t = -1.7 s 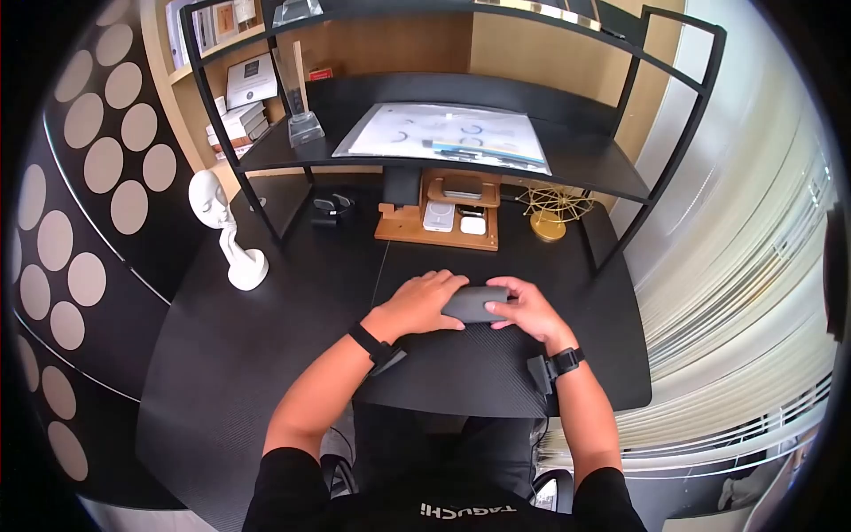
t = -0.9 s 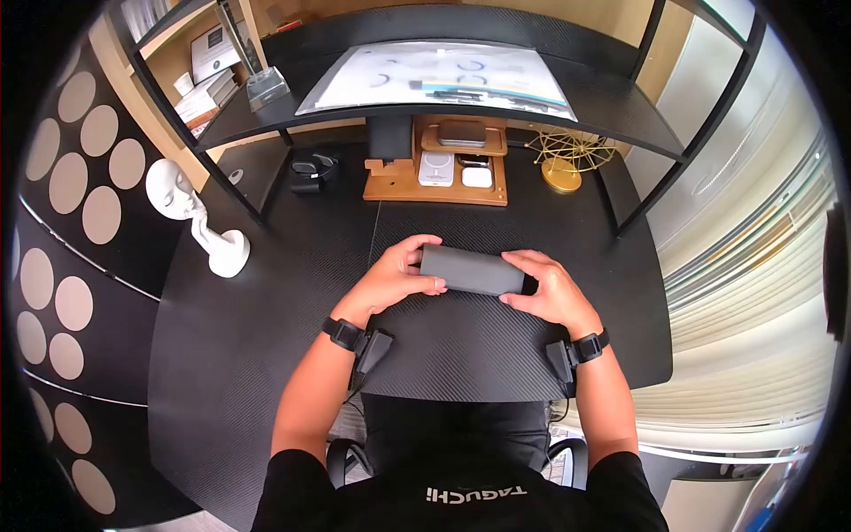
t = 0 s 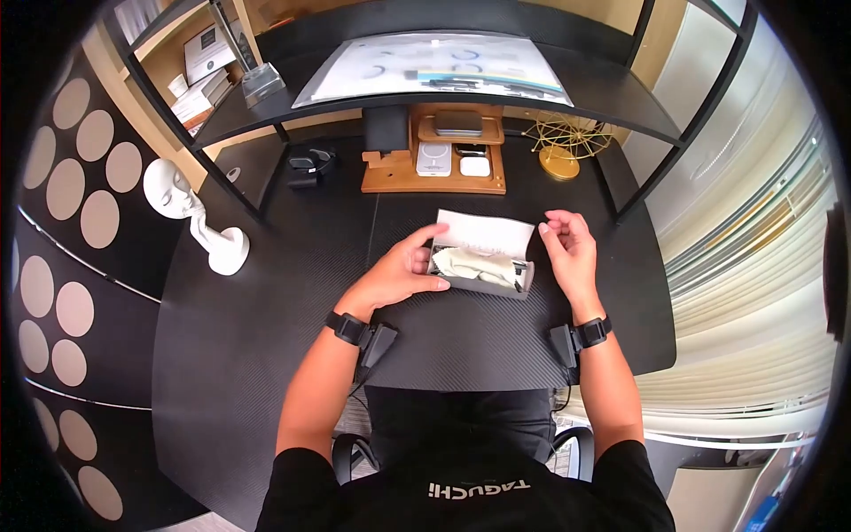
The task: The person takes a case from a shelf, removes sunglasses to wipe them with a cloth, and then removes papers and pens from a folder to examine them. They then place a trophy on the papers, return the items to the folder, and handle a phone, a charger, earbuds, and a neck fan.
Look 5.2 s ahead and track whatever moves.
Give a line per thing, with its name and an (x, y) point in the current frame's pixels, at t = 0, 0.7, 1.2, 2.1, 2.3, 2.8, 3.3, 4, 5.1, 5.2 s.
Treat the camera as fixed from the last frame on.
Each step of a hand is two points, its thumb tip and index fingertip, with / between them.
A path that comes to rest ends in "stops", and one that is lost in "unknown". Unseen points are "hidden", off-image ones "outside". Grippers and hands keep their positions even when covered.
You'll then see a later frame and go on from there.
gray glasses case: (481, 258) (484, 260) (526, 257) (547, 247) (545, 247) (540, 248) (562, 253) stops
cream cleaning cloth: (475, 265) (530, 222) (592, 261) (632, 256) (638, 264) stops
black sunglasses: (515, 274) (518, 228) (585, 268) (609, 275) (607, 276) (620, 276) (617, 271) (615, 298) stops
clear plastic folder: (435, 68) (435, 68) (435, 68) (435, 68) (435, 68) (435, 68) (435, 68) (432, 66) (394, 268) (398, 276)
printed papers with charts: (439, 65) (439, 65) (439, 65) (439, 65) (439, 65) (439, 65) (439, 65) (437, 63) (394, 274) (398, 281)
bunch of pens and pencils: (485, 84) (485, 84) (485, 84) (485, 84) (485, 84) (485, 84) (485, 84) (479, 86) (392, 343) (389, 341)
left hand: (445, 286)/(449, 228) (451, 290)/(456, 250) (488, 283)/(492, 245) (507, 264)/(512, 246) (506, 262)/(509, 249) (499, 260)/(496, 247) (517, 243)/(526, 221) (346, 86)/(306, 72) (302, 260)/(295, 230) (307, 252)/(299, 226)
right hand: (544, 227)/(547, 213) (550, 232)/(552, 226) (606, 260)/(610, 261) (643, 261)/(651, 260) (616, 280)/(622, 280) (627, 279)/(632, 280) (604, 267)/(610, 260) (594, 284)/(601, 279) (490, 301)/(493, 264) (483, 304)/(486, 270)

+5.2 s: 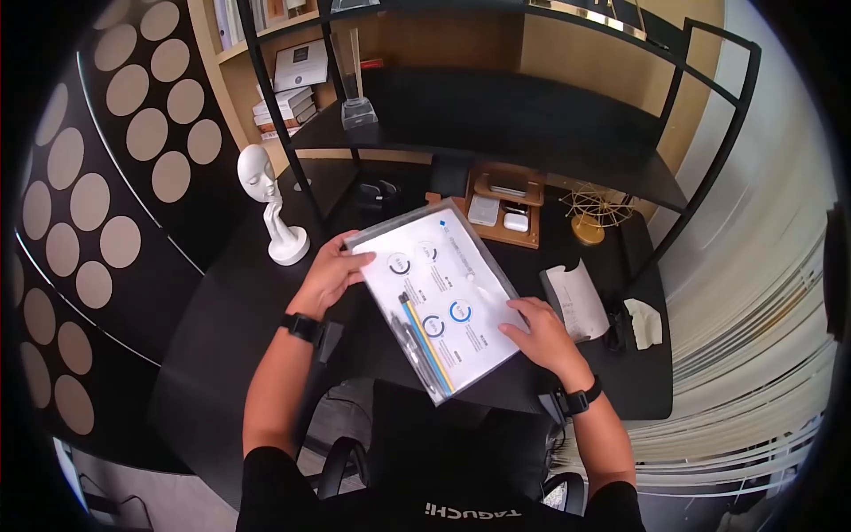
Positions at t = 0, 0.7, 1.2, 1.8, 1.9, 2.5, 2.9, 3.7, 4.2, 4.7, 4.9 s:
clear plastic folder: (436, 299) (441, 313) (447, 318) (443, 314) (442, 315) (437, 312) (414, 310) (348, 309) (356, 305) (413, 301) (430, 306)
printed papers with charts: (437, 299) (440, 315) (445, 320) (434, 316) (434, 316) (431, 315) (441, 311) (482, 304) (480, 309) (478, 310) (485, 315)
bunch of pens and pencils: (420, 346) (417, 369) (408, 366) (388, 342) (388, 342) (385, 338) (396, 332) (441, 322) (439, 325) (436, 326) (444, 328)
left hand: (371, 255)/(366, 235) (442, 333)/(427, 294) unknown
right hand: (505, 326)/(512, 300) (474, 306)/(480, 304) (497, 296)/(500, 295) (502, 319)/(506, 306) (493, 320)/(497, 307) (476, 316)/(471, 322) (485, 310)/(484, 316) (527, 306)/(535, 306) (525, 310)/(531, 313) (524, 307)/(535, 302) (509, 308)/(517, 298)

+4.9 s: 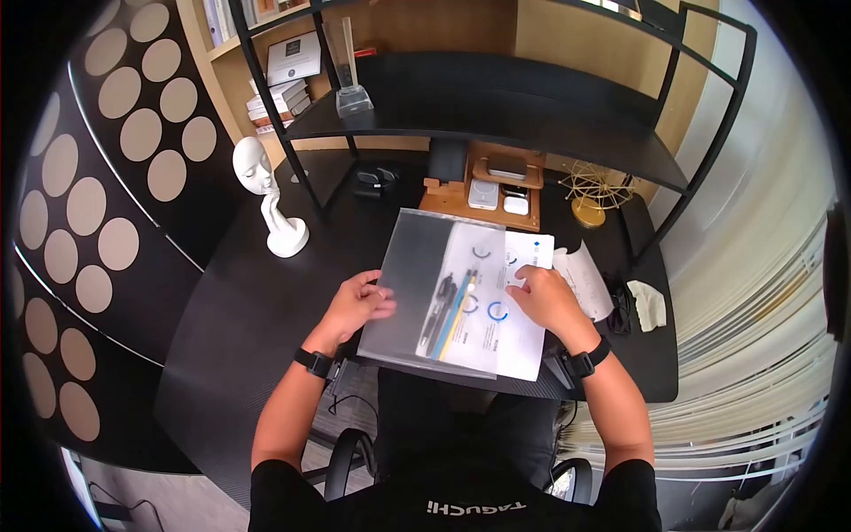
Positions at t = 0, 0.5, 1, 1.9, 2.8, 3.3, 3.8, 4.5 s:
crystal column trophy: (348, 76) (348, 76) (346, 71) (317, 182) (343, 244) (351, 240) (496, 266) (509, 272)
left hand: (382, 292)/(381, 274) (348, 273)/(354, 267) (342, 273)/(348, 267) (298, 259)/(313, 247) (307, 262)/(315, 248) (309, 262)/(319, 250) (360, 257)/(372, 248) (497, 324)/(502, 290)
right hand: (514, 291)/(521, 282) (421, 180)/(433, 180) (340, 79)/(364, 60) (307, 207)/(322, 177) (338, 264)/(344, 235) (346, 263)/(354, 246) (487, 275)/(490, 261) (500, 287)/(501, 264)

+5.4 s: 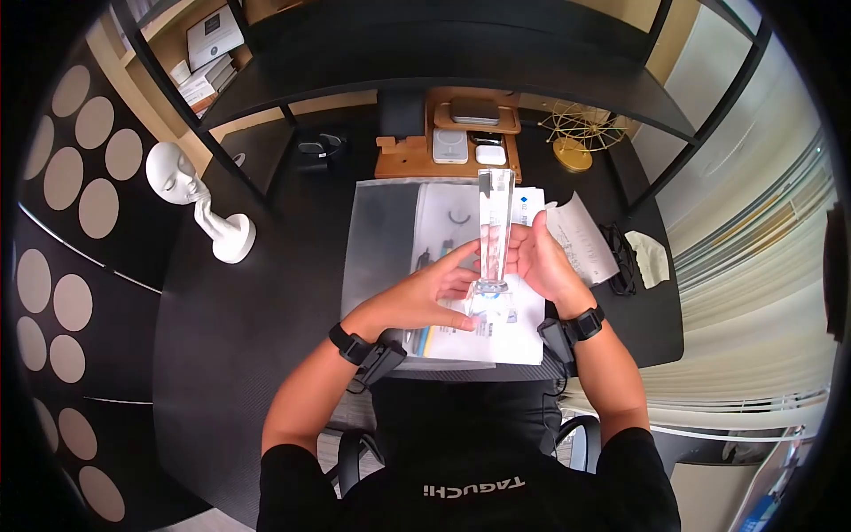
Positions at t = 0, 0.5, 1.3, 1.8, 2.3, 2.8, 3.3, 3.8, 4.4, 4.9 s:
left hand: (474, 329)/(476, 240) (469, 328)/(478, 249) (477, 331)/(489, 294) (474, 325)/(489, 288) stops
right hand: (545, 208)/(481, 233) (493, 249)/(486, 227) (487, 260)/(484, 232) (487, 256)/(489, 230) (475, 255)/(498, 230) (479, 255)/(486, 214) (484, 250)/(483, 226) (495, 238)/(484, 224) (494, 254)/(483, 223) (483, 253)/(486, 231)

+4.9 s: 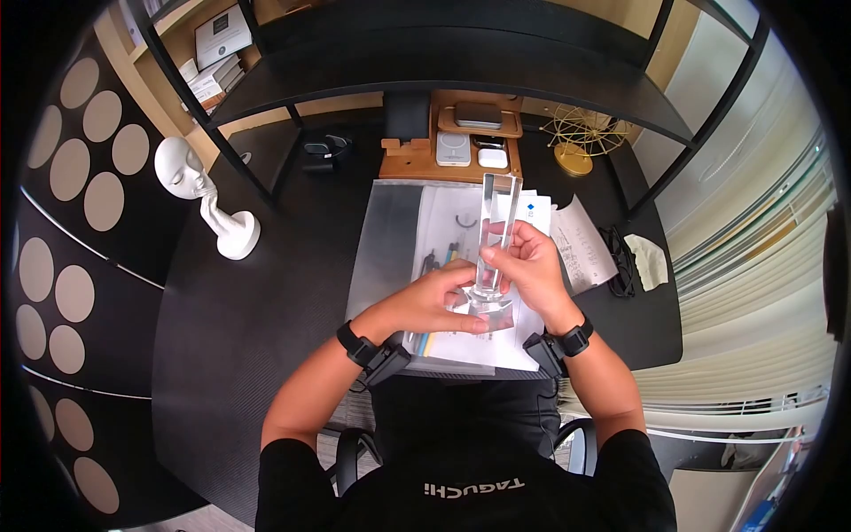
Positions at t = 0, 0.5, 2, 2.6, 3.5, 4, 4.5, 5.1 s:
crystal column trophy: (493, 254) (480, 256) (478, 254) (482, 256) (485, 256) (497, 153) outside outside
left hand: (480, 327)/(497, 286) (470, 326)/(491, 279) (482, 324)/(499, 271) (486, 322)/(499, 275) (486, 322)/(493, 279) (477, 266)/(481, 193) (438, 78)/(454, 45) (407, 55)/(413, 30)
right hand: (484, 252)/(487, 231) (482, 263)/(481, 231) (491, 253)/(482, 225) (485, 259)/(488, 234) (483, 265)/(483, 235) (490, 177)/(490, 121) outside outside

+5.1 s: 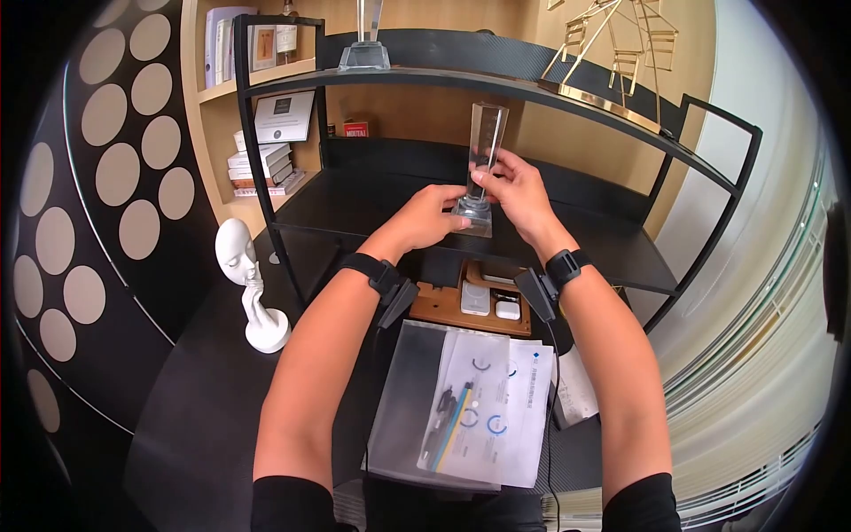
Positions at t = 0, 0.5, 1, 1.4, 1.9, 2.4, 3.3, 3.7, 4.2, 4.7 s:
clear plastic folder: (443, 402) (443, 402) (443, 402) (443, 402) (443, 402) (447, 403) (370, 386) (383, 398) stops
printed papers with charts: (489, 407) (489, 407) (489, 407) (489, 407) (489, 407) (489, 407) (491, 411) (488, 411) (493, 399) (548, 393)
crystal column trophy: (481, 173) (495, 167) (498, 165) (499, 166) (500, 173) stops
left hand: (465, 224)/(471, 199) (473, 213)/(474, 194) (471, 204)/(477, 198) (467, 206)/(473, 179) (451, 393)/(456, 366) (455, 433)/(448, 383) (334, 367)/(317, 344) (436, 425)/(428, 386) (447, 425)/(452, 398) (467, 392)/(436, 342)
right hand: (477, 171)/(476, 155) (492, 197)/(497, 190) (499, 212)/(508, 190) (505, 211)/(516, 192) (517, 355)/(521, 338) (506, 398)/(508, 370) (542, 416)/(555, 400) (528, 415)/(541, 399) (533, 405)/(536, 401) (600, 383)/(593, 379)

